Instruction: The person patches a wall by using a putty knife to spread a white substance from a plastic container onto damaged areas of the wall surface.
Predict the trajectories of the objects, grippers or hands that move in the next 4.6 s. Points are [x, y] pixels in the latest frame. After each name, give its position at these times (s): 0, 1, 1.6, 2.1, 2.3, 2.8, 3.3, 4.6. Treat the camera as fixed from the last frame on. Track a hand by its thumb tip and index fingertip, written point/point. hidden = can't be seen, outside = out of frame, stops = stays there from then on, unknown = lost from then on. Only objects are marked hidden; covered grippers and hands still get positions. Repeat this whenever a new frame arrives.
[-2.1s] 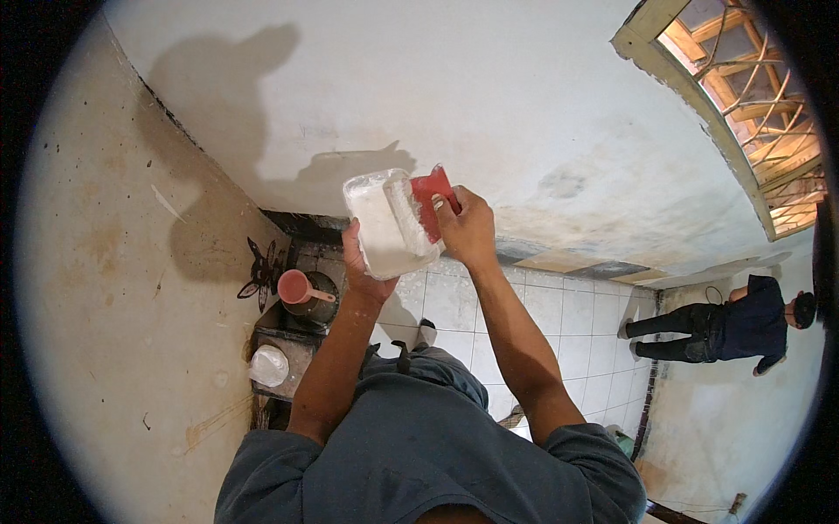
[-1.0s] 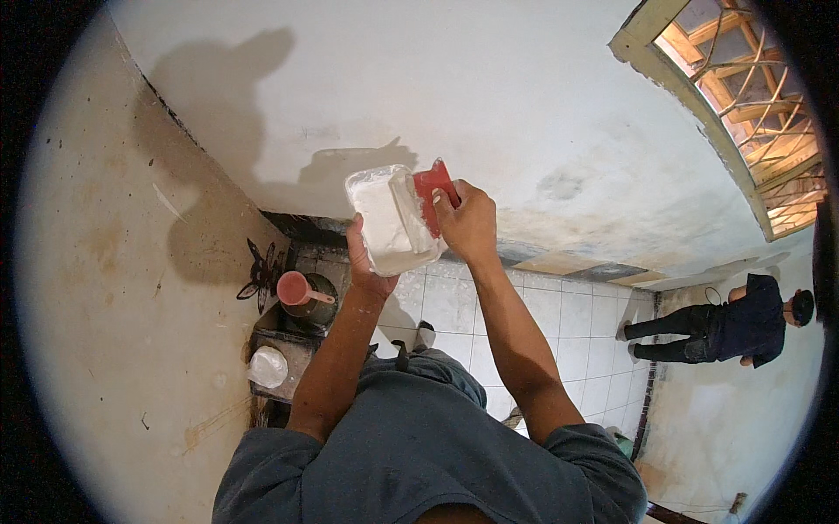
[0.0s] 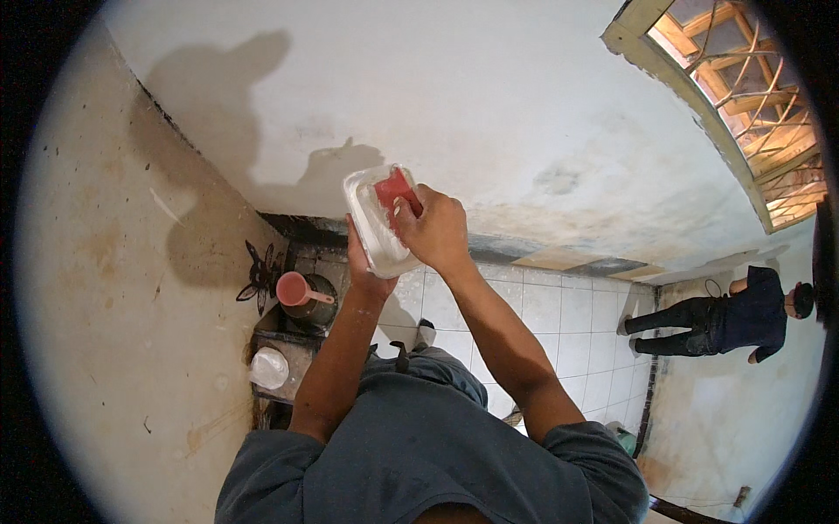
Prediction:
white plastic putty container: [383, 220] [402, 217] [403, 218] [403, 218] [403, 218] [395, 211] stops
red putty knife: [393, 199] [424, 188] [421, 189] [419, 190] [435, 188] [418, 183] [403, 191] [402, 194]
right hand: [402, 203]/[411, 204] [428, 183]/[437, 193] [429, 173]/[440, 182] [438, 172]/[448, 180] [450, 172]/[459, 180] [426, 184]/[438, 191] [412, 193]/[421, 197] [412, 197]/[422, 198]

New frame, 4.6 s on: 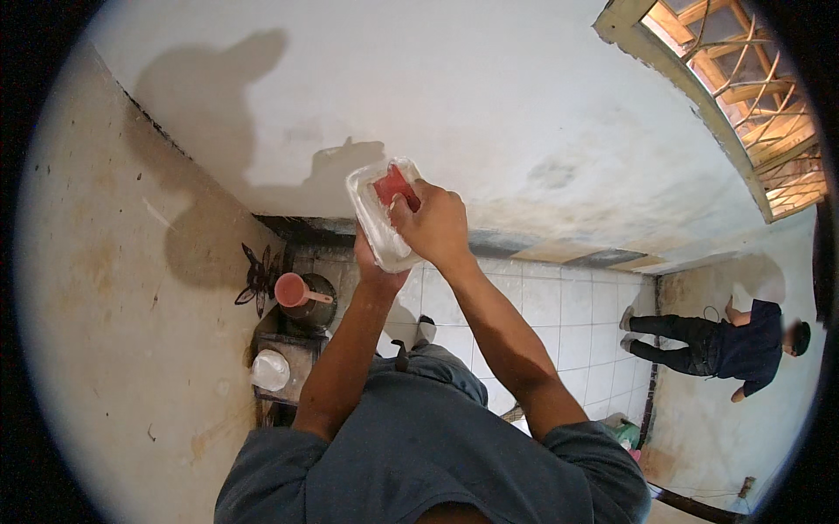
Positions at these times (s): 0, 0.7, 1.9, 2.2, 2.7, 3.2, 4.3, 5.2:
red putty knife: [391, 194] [388, 192] [387, 188] [402, 186] [402, 188] [416, 169] [397, 177] [402, 179]
right hand: [401, 197]/[412, 198] [400, 194]/[417, 199] [396, 190]/[413, 197] [410, 183]/[426, 192] [415, 182]/[430, 190] [421, 174]/[436, 184] [408, 179]/[421, 185] [414, 181]/[427, 191]

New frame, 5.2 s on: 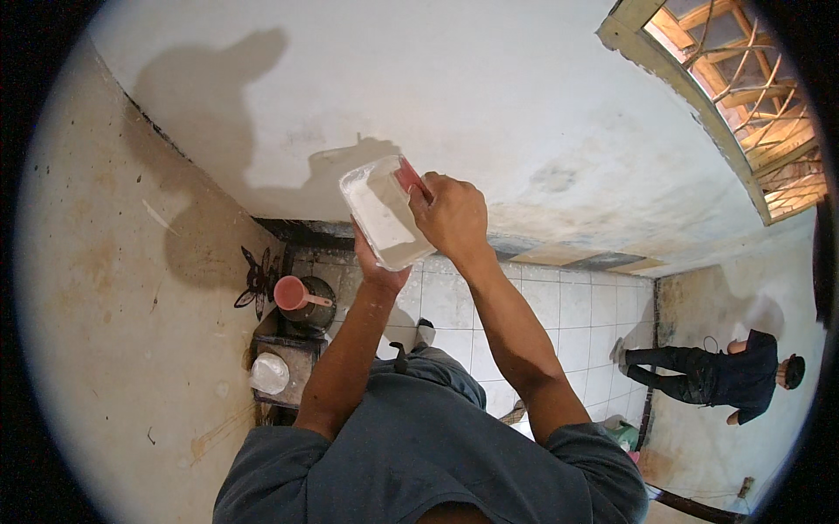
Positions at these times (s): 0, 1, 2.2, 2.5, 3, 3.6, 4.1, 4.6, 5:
white plastic putty container: [387, 214] [391, 216] [389, 217] [395, 215] [395, 214] [387, 204] [387, 212] [402, 219] [404, 225]
red putty knife: [408, 182] [430, 185] [397, 196] [430, 189] [403, 198] [363, 234] [435, 201] [462, 173] [472, 162]
left hand: [354, 214]/[381, 191] [352, 220]/[380, 197] [359, 215]/[389, 193] [354, 217]/[384, 193] [362, 211]/[392, 190] [351, 223]/[378, 202] [346, 215]/[379, 190] [359, 220]/[392, 197] [359, 229]/[394, 205]
right hand: [419, 185]/[433, 195] [437, 182]/[449, 195] [406, 198]/[416, 203] [441, 180]/[449, 190] [417, 188]/[425, 197] [377, 241]/[389, 243] [454, 193]/[451, 205] [480, 174]/[473, 183] [493, 163]/[484, 171]

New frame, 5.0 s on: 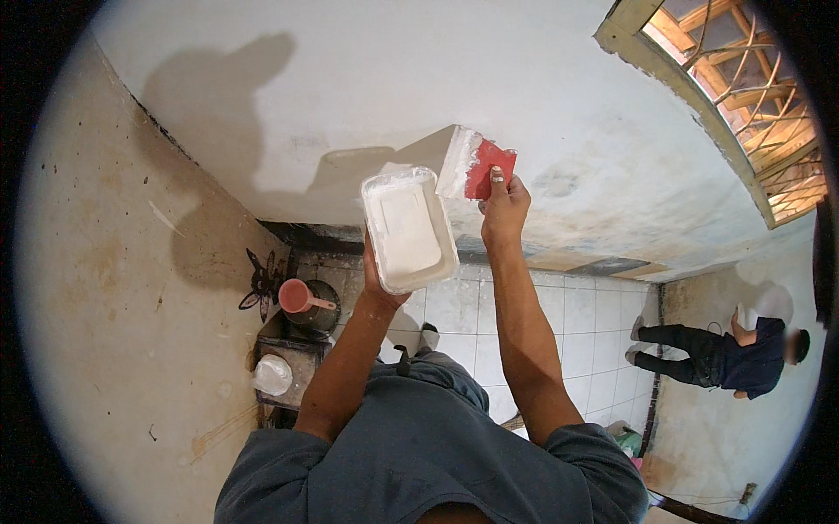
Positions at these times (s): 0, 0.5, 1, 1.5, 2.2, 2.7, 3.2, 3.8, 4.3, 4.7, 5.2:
white plastic putty container: [409, 229] [393, 223] [392, 222] [392, 217] [403, 225] [396, 227] [389, 222] [364, 230] [346, 238] [347, 235] [382, 231]
red putty knife: [476, 166] [448, 192] [415, 225] [436, 217] [447, 154] [444, 172] [421, 189] [376, 206] [354, 214] [334, 224] [403, 203]
left hand: [364, 232]/[398, 209] [353, 229]/[384, 204] [352, 221]/[383, 200] [352, 221]/[382, 200] [360, 224]/[391, 203] [353, 228]/[385, 204] [347, 223]/[380, 199] [333, 228]/[366, 207] [305, 233]/[339, 209] [315, 232]/[349, 211] [342, 227]/[378, 205]
right hand: [497, 168]/[488, 175] [459, 216]/[463, 206] [449, 250]/[438, 229] [461, 243]/[454, 224] [465, 147]/[478, 139] [454, 155]/[449, 142] [434, 194]/[443, 187] [385, 223]/[393, 218] [360, 230]/[368, 227] [345, 243]/[351, 238] [416, 215]/[420, 215]

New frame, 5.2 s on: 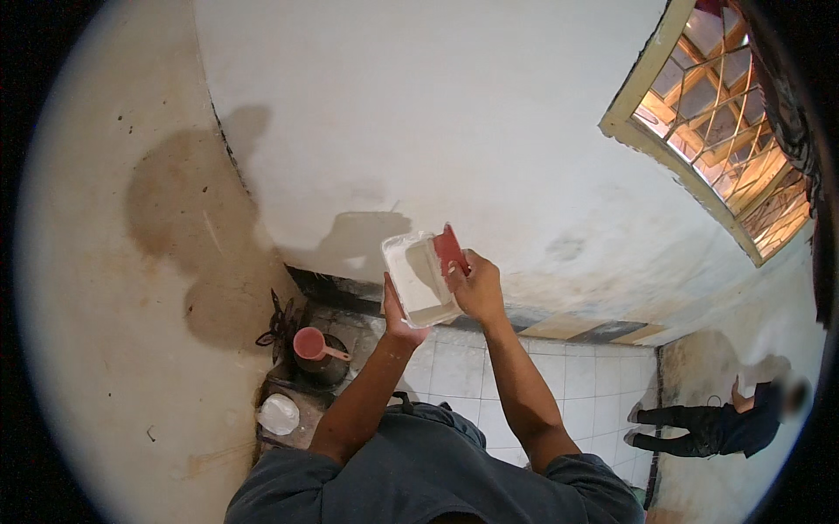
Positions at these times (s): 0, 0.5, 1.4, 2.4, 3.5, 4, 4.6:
white plastic putty container: [421, 279] [452, 277] [492, 283] [498, 286] stops
red putty knife: [444, 254] [451, 269] [519, 260] [507, 268] [521, 266] [517, 270] [515, 273]
left hand: [387, 271]/[419, 257] [422, 276]/[452, 257] [469, 277]/[493, 260] [479, 280]/[503, 266] stops
right hand: [455, 264]/[457, 266] [462, 286]/[468, 285] [526, 274]/[526, 276] [521, 283]/[520, 279] [525, 285]/[529, 283] stops

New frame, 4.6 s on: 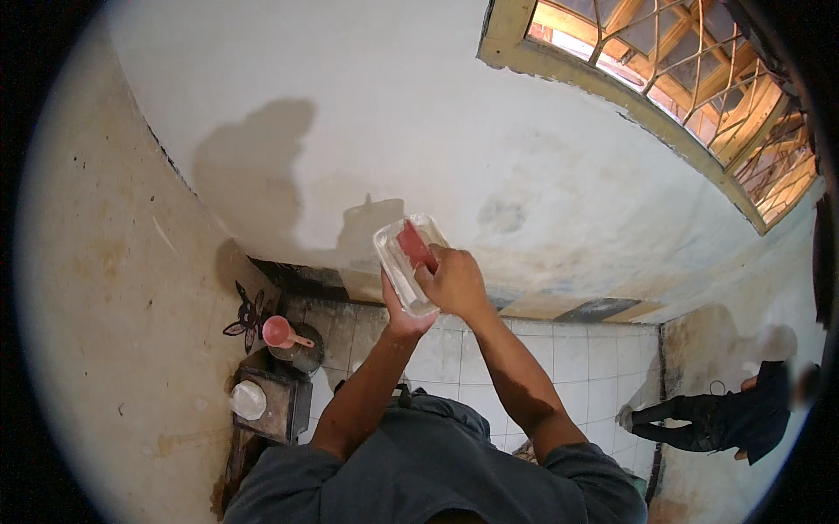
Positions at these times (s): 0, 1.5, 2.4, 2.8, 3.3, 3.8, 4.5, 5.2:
white plastic putty container: [410, 265] [414, 264] [426, 275] [428, 281] [409, 287] [399, 289] [392, 303] [395, 311]
red putty knife: [413, 248] [428, 241] [461, 261] [494, 273] [578, 185] [582, 206] [534, 165] [552, 143]
left hand: [387, 262]/[416, 245] [383, 261]/[416, 240] [396, 265]/[424, 250] [394, 277]/[423, 261] [375, 282]/[403, 264] [363, 288]/[391, 268] [360, 303]/[386, 286] [363, 313]/[385, 297]
right hand: [424, 264]/[433, 265] [437, 256]/[446, 261] [473, 274]/[474, 272] [497, 287]/[498, 271] [569, 194]/[578, 196] [581, 215]/[587, 216] [533, 188]/[536, 177] [541, 152]/[551, 154]

